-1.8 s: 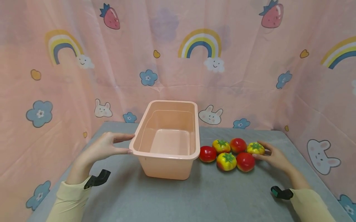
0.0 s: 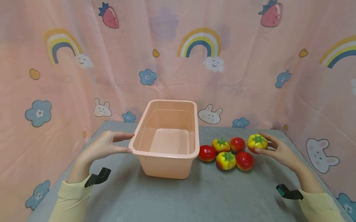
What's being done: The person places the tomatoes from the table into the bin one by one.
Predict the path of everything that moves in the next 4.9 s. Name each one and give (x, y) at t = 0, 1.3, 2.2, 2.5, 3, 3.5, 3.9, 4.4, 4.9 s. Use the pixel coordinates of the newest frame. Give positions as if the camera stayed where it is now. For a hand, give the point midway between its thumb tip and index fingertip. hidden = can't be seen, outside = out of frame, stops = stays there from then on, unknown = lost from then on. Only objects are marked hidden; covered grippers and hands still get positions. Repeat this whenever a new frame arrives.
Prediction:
yellow and red tomato with green stem: (258, 143) (250, 138) (237, 133) (231, 131) (222, 129) (214, 126) (208, 124) (198, 120) (190, 119)
right hand: (263, 140) (254, 136) (241, 130) (235, 128) (225, 126) (217, 124) (212, 123) (202, 119) (194, 118)

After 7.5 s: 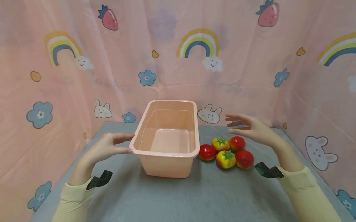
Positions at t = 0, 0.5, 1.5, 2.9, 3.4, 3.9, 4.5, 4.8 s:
right hand: (231, 124) (239, 126) (250, 132) (254, 145) (255, 149) (254, 151) (252, 153) (250, 154)

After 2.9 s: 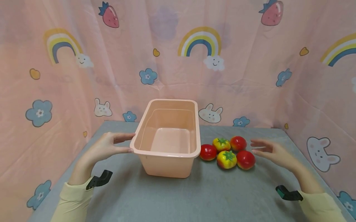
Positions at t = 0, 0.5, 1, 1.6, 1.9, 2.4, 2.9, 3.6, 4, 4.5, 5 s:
red tomato: (246, 160) (246, 160) (246, 160) (246, 160) (245, 160) (246, 160) (247, 159) (251, 155) (250, 153) (245, 147) (237, 141)
right hand: (255, 146) (256, 149) (255, 151) (253, 153) (251, 155) (251, 156) (253, 155) (258, 151) (256, 148) (252, 144) (245, 137)

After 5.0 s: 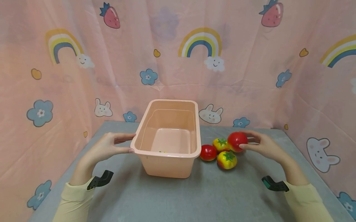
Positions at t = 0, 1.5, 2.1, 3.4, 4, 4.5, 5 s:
red tomato: (238, 142) (224, 130) (217, 126) (202, 124) (195, 122) (189, 120) (185, 119)
right hand: (245, 138) (231, 126) (224, 123) (209, 122) (201, 120) (196, 118) (191, 117)

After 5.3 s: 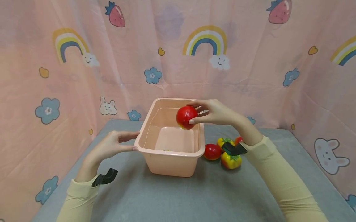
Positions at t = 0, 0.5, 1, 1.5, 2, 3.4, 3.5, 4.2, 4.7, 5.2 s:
red tomato: (187, 117) (184, 148) hidden hidden hidden hidden hidden hidden hidden hidden
right hand: (193, 115) (193, 114) (198, 118) (207, 119) (214, 122) (231, 131) (232, 132) (238, 138) (243, 142) (247, 147)

